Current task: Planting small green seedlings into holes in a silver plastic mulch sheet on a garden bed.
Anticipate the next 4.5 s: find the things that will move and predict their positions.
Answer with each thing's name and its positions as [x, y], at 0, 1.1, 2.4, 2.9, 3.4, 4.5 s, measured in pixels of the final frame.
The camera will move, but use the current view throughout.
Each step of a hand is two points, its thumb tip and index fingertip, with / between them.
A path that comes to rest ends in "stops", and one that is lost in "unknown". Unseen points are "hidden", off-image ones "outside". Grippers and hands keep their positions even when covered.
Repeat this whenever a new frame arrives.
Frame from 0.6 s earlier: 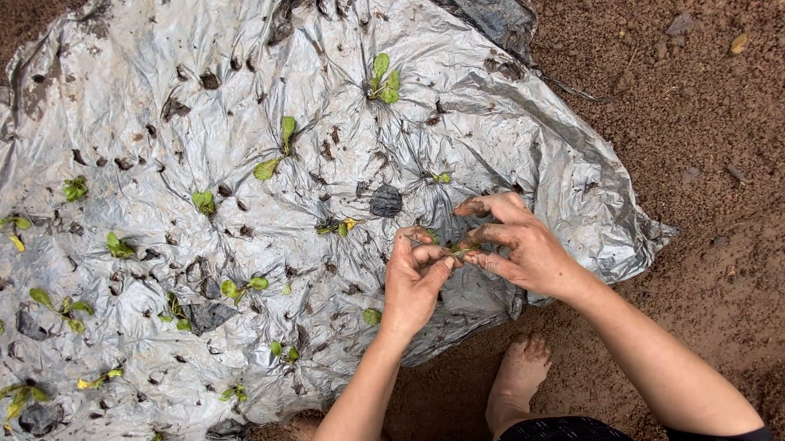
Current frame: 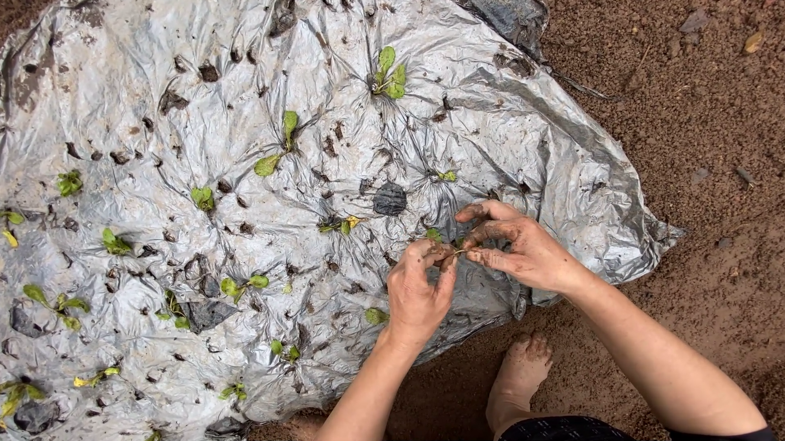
small green seedling: [456, 251] [437, 160] hidden [433, 168] [425, 172] [422, 171]
left hand: [448, 261]/[441, 254] [439, 236]/[425, 201] [438, 236]/[424, 202] [437, 236]/[425, 201] [437, 235]/[424, 200] [441, 245]/[430, 209]
right hand: [467, 254]/[465, 250] [434, 176]/[446, 179] [427, 177]/[436, 180] [468, 168]/[472, 167] [440, 184]/[446, 180] [439, 180]/[441, 174]

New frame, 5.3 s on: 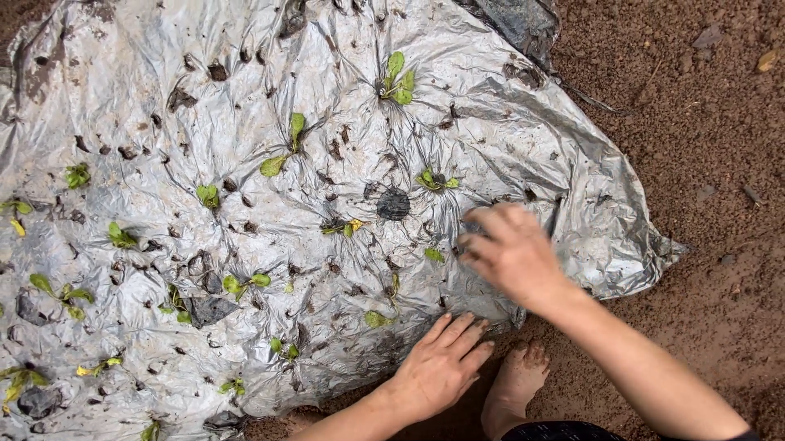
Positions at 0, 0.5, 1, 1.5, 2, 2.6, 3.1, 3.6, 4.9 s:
left hand: [476, 370]/[488, 343] [366, 382]/[371, 351] [288, 383]/[293, 350] [157, 440]/[133, 418] outside outside/[148, 435] [129, 356]/[108, 342] [29, 374]/outside outside
right hand: [465, 253]/[463, 238] [447, 264]/[447, 242] [590, 195]/[604, 164] [322, 287]/[299, 257] [282, 329]/[265, 307] [296, 370]/[280, 344] [362, 387]/[351, 355] [219, 386]/[225, 341] [173, 428]/[167, 376]

